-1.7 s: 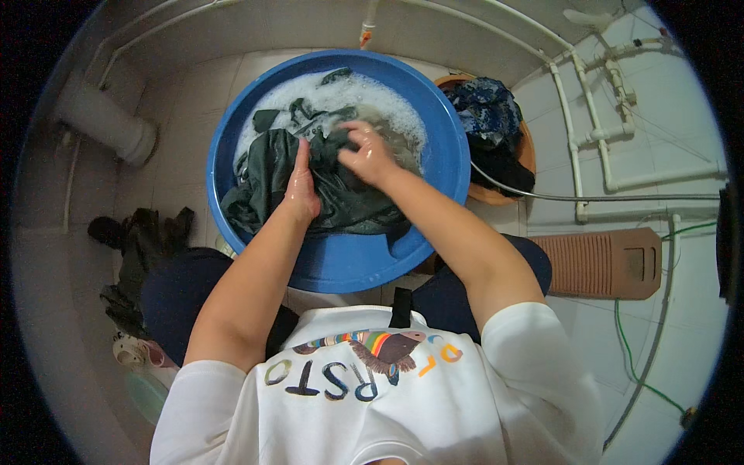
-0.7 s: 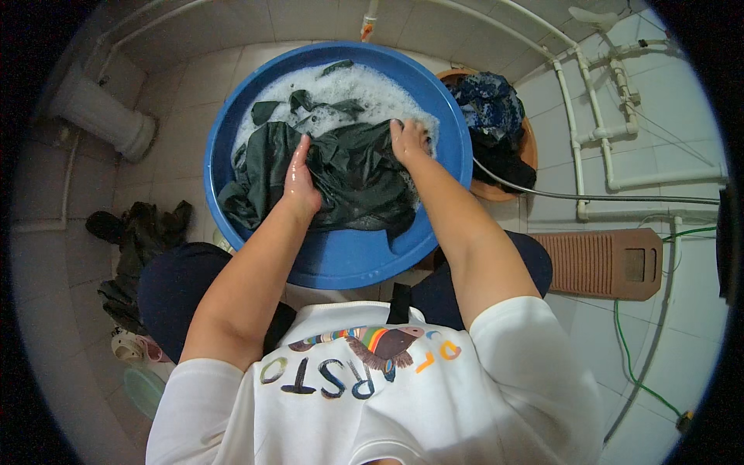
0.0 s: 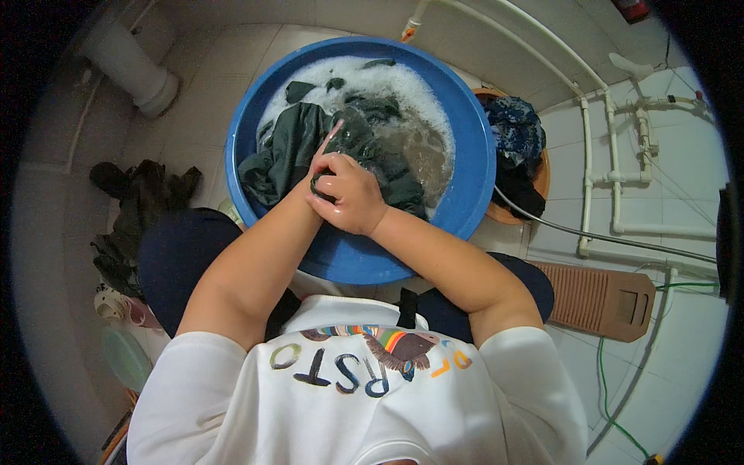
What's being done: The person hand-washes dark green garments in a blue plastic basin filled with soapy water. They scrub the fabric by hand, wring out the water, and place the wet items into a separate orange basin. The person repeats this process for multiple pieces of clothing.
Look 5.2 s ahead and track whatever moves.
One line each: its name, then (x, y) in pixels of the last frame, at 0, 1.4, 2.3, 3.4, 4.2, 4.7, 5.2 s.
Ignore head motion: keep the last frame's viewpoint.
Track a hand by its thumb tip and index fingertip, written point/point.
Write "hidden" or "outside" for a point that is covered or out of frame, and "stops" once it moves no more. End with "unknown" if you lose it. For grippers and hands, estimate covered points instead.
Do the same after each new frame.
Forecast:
dark green garment: (325, 157) (354, 153) (406, 164) (406, 93) (369, 119) (384, 98) (385, 101)
left hand: (331, 128)/(361, 132) (326, 192)/(312, 157) (413, 143)/(399, 106) (307, 59)/(308, 62) (364, 111)/(368, 98) (363, 75)/(386, 66) (320, 80)/(363, 84)
right hand: (318, 195)/(324, 186) (422, 150)/(427, 137) (403, 118)/(394, 113) (486, 89)/(470, 70) (413, 97)/(407, 65) (361, 130)/(364, 84) (447, 82)/(416, 66)

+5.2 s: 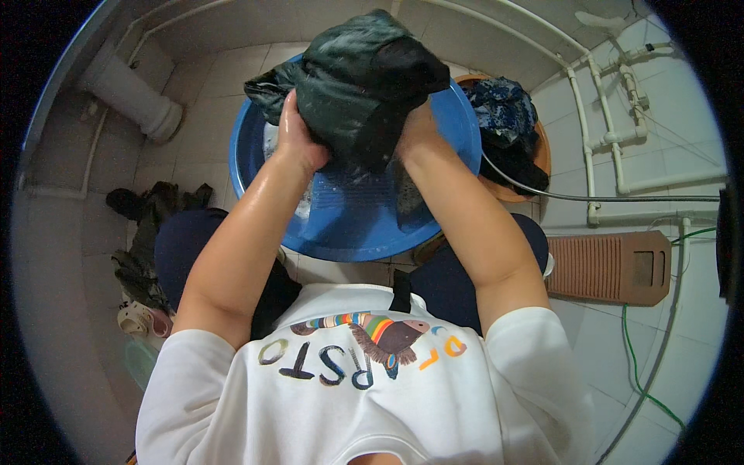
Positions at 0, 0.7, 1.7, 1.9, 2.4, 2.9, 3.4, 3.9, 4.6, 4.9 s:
dark green garment: (355, 91) (325, 107) (368, 114) (369, 116) (393, 94) (370, 147) (365, 159) (385, 132) (535, 138) (528, 147)
left hand: (298, 83)/(337, 81) (296, 88)/(310, 86) (335, 113)/(379, 113) (338, 113)/(380, 114) (336, 92)/(326, 78) (327, 95)/(356, 112) (326, 111)/(350, 120) (310, 67)/(344, 83) (300, 100)/(318, 104) (295, 108)/(313, 110)
right hand: (401, 62)/(373, 56) (401, 139)/(384, 143) (398, 104)/(370, 96) (394, 109)/(369, 101) (434, 86)/(407, 73) (411, 97)/(381, 91) (405, 111)/(375, 106) (426, 107)/(395, 100) (550, 157)/(537, 162) (508, 118)/(501, 119)

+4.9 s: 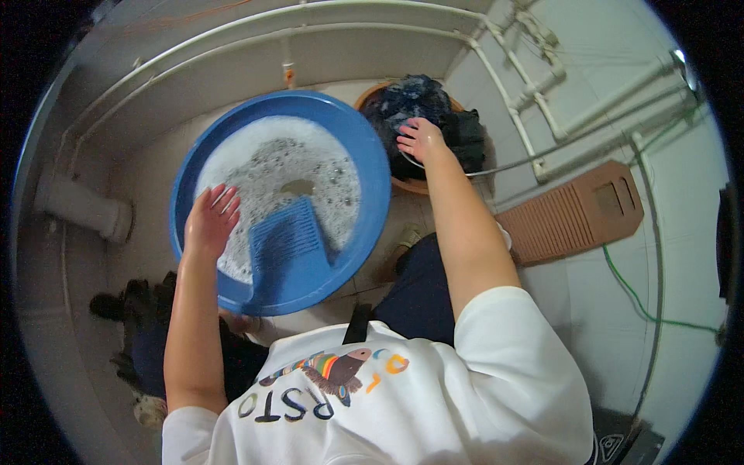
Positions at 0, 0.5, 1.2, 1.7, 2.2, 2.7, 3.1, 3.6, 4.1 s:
olive green jacket with brown lining: (139, 316) (139, 316) (171, 337) (148, 357) (106, 393) (140, 389) (166, 379) (166, 379) (149, 378)
left hand: (208, 189)/(226, 184) (133, 184)/(143, 175) (171, 358)/(176, 376) (106, 375)/(108, 368) unknown
right hand: (415, 118)/(411, 121) (273, 216)/(263, 196) (266, 232)/(263, 221) (246, 229)/(246, 221) (229, 230)/(231, 221) (237, 228)/(239, 222) (254, 226)/(257, 223) (253, 222)/(257, 219) (237, 228)/(241, 225)

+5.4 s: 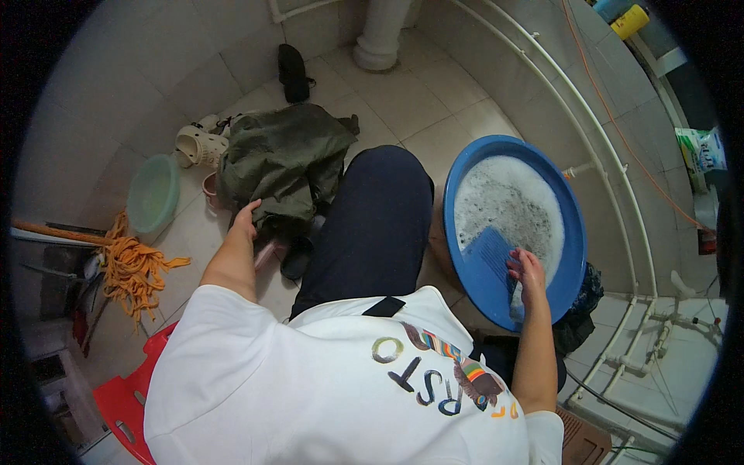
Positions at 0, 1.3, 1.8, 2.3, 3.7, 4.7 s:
olive green jacket with brown lining: (285, 160) hidden (606, 219) (543, 215) (518, 202) (518, 200)
right hand: (523, 252)/(517, 250) (568, 244)/(570, 232) (588, 270)/(593, 266) (561, 280)/(567, 278) (518, 258)/(522, 241) (520, 256)/(524, 237)

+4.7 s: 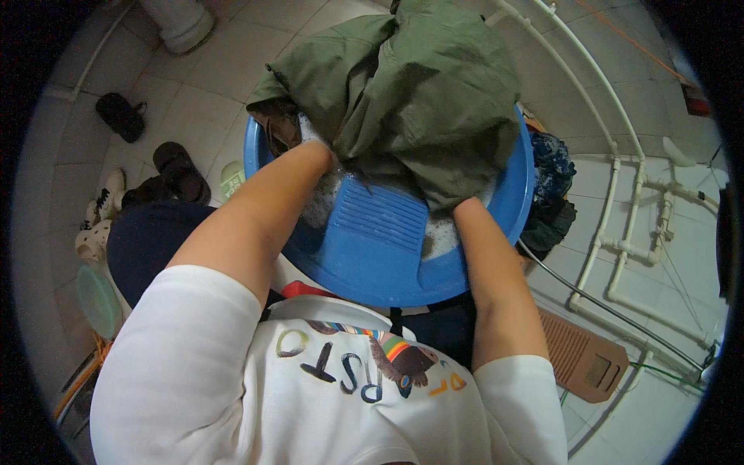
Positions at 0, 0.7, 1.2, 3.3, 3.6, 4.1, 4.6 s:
olive green jacket with brown lining: (401, 99) (435, 121) (381, 114) (379, 117) (382, 108) (403, 119) (388, 154)
left hand: (344, 139)/(338, 120) (477, 96)/(479, 59) (385, 184)/(383, 148) (370, 127)/(369, 127) (376, 120)/(373, 125) (353, 90)/(341, 41) (348, 162)/(348, 158)
right hand: (433, 169)/(429, 142) (435, 209)/(447, 198) (451, 167)/(465, 154) (396, 122)/(406, 103) (394, 119)/(406, 98) (429, 148)/(443, 157) (432, 105)/(442, 85)

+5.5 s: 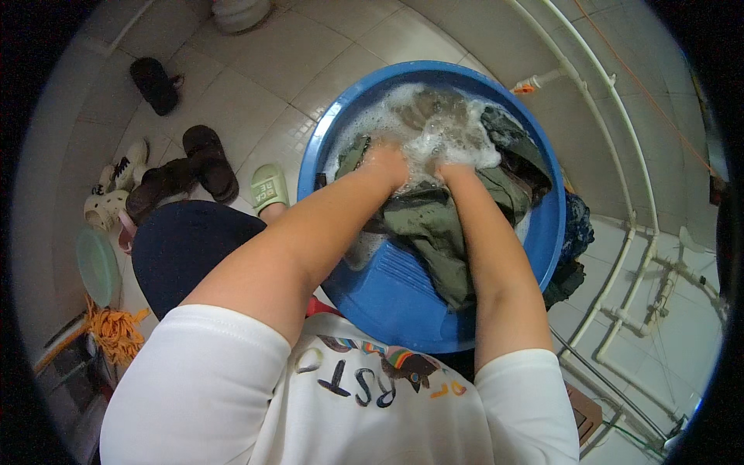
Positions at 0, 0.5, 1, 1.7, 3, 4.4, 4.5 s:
olive green jacket with brown lining: (442, 203) (440, 211) (450, 222) (450, 207) (445, 152) (473, 186) (470, 173)
left hand: (406, 170)/(402, 157) (410, 163)/(412, 135) (406, 148)/(403, 116) (419, 226)/(454, 201) (413, 156)/(426, 138) (440, 148)/(461, 152) (434, 133)/(457, 136)
right hand: (435, 154)/(445, 145) (455, 168)/(466, 155) (540, 257)/(536, 253) (443, 248)/(477, 212) (439, 168)/(447, 139) (454, 263)/(488, 229) (459, 250)/(479, 226)

